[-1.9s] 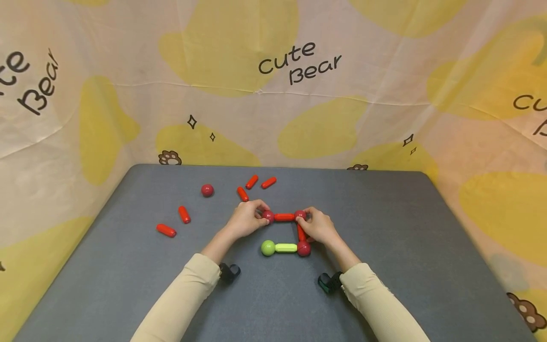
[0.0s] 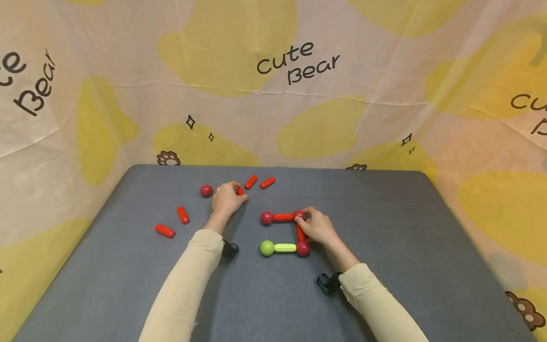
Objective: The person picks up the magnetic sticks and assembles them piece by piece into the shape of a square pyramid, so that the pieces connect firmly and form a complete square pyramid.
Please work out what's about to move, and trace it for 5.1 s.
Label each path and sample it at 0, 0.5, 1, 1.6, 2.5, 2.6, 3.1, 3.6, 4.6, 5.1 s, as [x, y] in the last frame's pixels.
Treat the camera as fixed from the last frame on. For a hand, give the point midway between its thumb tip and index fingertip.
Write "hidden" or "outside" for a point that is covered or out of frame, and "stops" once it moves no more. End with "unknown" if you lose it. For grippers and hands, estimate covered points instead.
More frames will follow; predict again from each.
red magnetic stick: [241, 193] [239, 194] [239, 199] [248, 220] [261, 229] [261, 229] [265, 229] [267, 229] [272, 227] [271, 227]
left hand: [240, 191] [237, 195] [236, 199] [248, 217] [259, 227] [260, 226] [262, 226] [264, 228] [269, 225] [254, 223]

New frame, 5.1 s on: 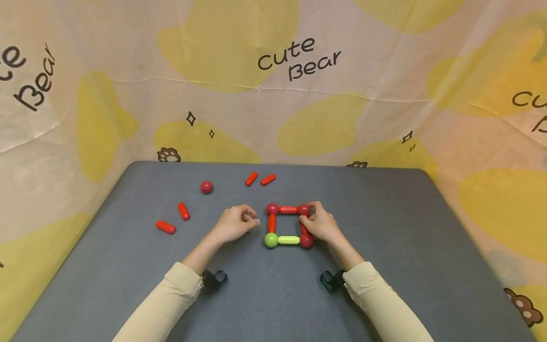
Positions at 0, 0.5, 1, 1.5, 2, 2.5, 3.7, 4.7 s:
red magnetic stick: [166, 227] [166, 227] [166, 227] [166, 227] [166, 227] [177, 221] [257, 221] [272, 230]
left hand: [254, 220] [205, 212] [166, 216] [165, 226] [166, 229] [177, 225] [256, 226] [270, 235]

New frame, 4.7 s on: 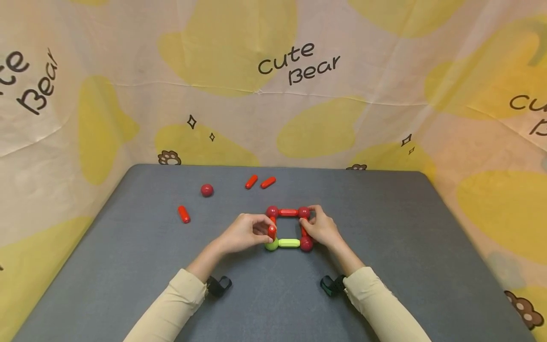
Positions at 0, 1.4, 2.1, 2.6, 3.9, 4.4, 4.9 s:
red magnetic ball: [273, 212] [268, 216] [263, 230] stops
red magnetic stick: [273, 222] [273, 231] [275, 242] stops
red magnetic stick: [272, 233] [281, 238] [289, 244] stops
left hand: [270, 237] [268, 216] [262, 231] [259, 231] [178, 205] [180, 211] [181, 210]
right hand: [302, 215] [303, 226] [300, 224] stops

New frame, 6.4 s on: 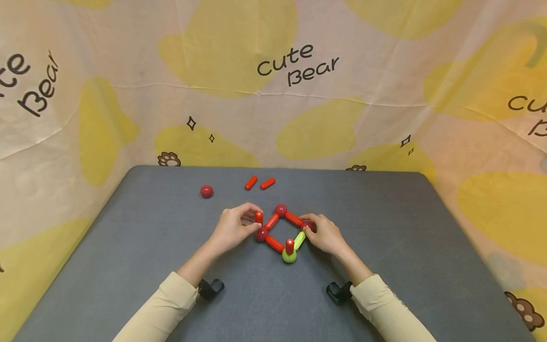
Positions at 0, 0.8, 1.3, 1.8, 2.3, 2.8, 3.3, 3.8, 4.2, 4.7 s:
red magnetic ball: [262, 235] [262, 235] [262, 235] [262, 236] [265, 243] [274, 252] [280, 254] [284, 255] stops
red magnetic stick: [274, 244] [274, 244] [275, 244] [276, 244] [282, 246] [289, 243] [292, 242] stops
red magnetic stick: [290, 247] [290, 247] [290, 247] [292, 245] [300, 239] [305, 226] [306, 224] stops
red magnetic stick: [259, 219] [262, 223] [262, 224] [262, 225] [264, 233] [273, 242] [279, 244] [284, 245] stops
left hand: [257, 221] [260, 225] [257, 227] [258, 233] [261, 241] [267, 248] [270, 252] [251, 214] [245, 189] [246, 179]
right hand: [299, 225] [302, 223] [307, 238] [298, 245] [296, 236] [298, 232] [299, 230] [300, 230] stops

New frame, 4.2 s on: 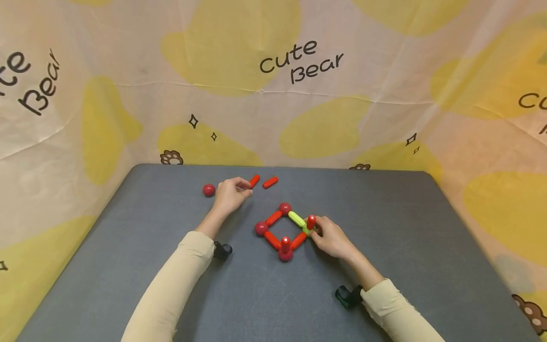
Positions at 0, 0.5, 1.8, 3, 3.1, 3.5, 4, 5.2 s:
red magnetic ball: [285, 255] [285, 255] [285, 255] [285, 255] [285, 255] [285, 255] [285, 255] [303, 247]
red magnetic stick: [298, 241] [298, 241] [298, 241] [298, 241] [298, 241] [298, 241] [299, 242] [302, 227]
red magnetic stick: [311, 222] [311, 222] [311, 222] [311, 222] [311, 222] [311, 222] [312, 223] [302, 208]
red magnetic stick: [285, 244] [285, 244] [285, 244] [285, 244] [285, 244] [285, 244] [287, 245] [303, 240]
red magnetic stick: [254, 181] [255, 181] [251, 183] [264, 218] [264, 219] [263, 220] [263, 220] [266, 238]
left hand: [247, 189] [248, 178] [248, 185] [262, 222] [262, 223] [262, 224] [261, 225] [263, 246]
right hand: [304, 229] [307, 229] [306, 229] [305, 230] [306, 230] [306, 230] [313, 238] [297, 240]

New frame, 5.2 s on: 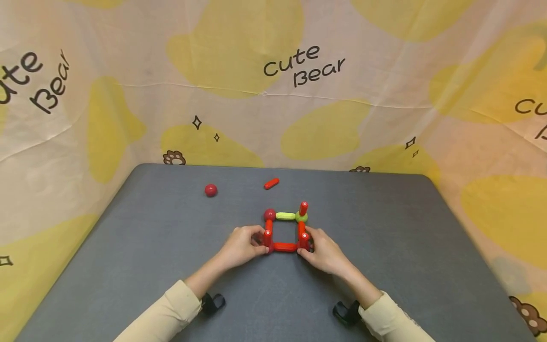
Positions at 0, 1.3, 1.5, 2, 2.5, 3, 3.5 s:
red magnetic ball: [304, 247] [310, 231] stops
red magnetic stick: [303, 209] [289, 201] stops
red magnetic stick: [304, 240] [312, 225] stops
red magnetic stick: [268, 237] [286, 246] stops
left hand: [265, 246] [262, 228] [256, 209] [262, 185] [265, 181] stops
right hand: [298, 240] [304, 229] stops

